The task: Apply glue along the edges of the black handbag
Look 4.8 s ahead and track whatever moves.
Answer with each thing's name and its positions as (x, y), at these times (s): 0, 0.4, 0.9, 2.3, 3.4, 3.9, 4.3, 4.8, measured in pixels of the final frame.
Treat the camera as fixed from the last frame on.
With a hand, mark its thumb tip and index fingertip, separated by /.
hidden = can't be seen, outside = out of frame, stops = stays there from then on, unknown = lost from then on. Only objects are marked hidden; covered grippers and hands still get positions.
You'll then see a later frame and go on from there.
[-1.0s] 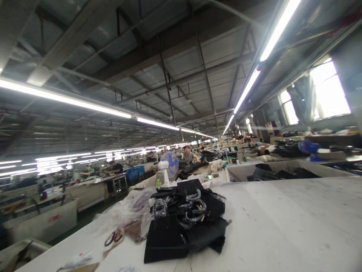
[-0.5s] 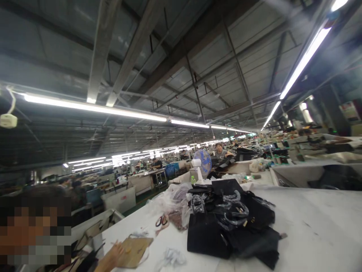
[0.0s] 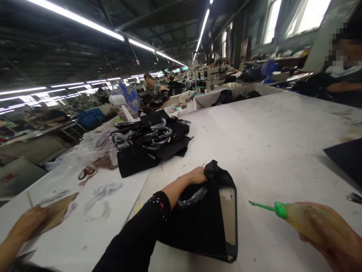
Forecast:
glue bottle with green nozzle: (305, 219) (270, 196) (268, 192) (273, 213) (282, 235) (278, 225) (285, 249) (290, 254)
right hand: (307, 213)/(297, 206) (268, 195)/(270, 190) (266, 192)/(266, 189) (269, 207)/(266, 203) (278, 234)/(274, 223) (278, 232)/(274, 221) (285, 250)/(277, 237) (285, 249)/(279, 240)

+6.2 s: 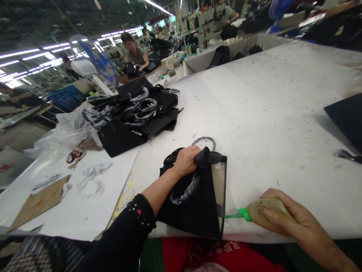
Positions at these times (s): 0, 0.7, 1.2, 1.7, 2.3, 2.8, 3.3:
black handbag with wrapped handles: (195, 198) (195, 199) (194, 198) (194, 197) (193, 198) (195, 180) (197, 158)
glue bottle with green nozzle: (266, 214) (263, 221) (263, 221) (267, 222) (262, 226) (276, 202) (287, 182)
right hand: (262, 203)/(260, 207) (260, 214)/(261, 221) (263, 218)/(262, 223) (266, 220)/(261, 214) (261, 217)/(257, 223) unknown

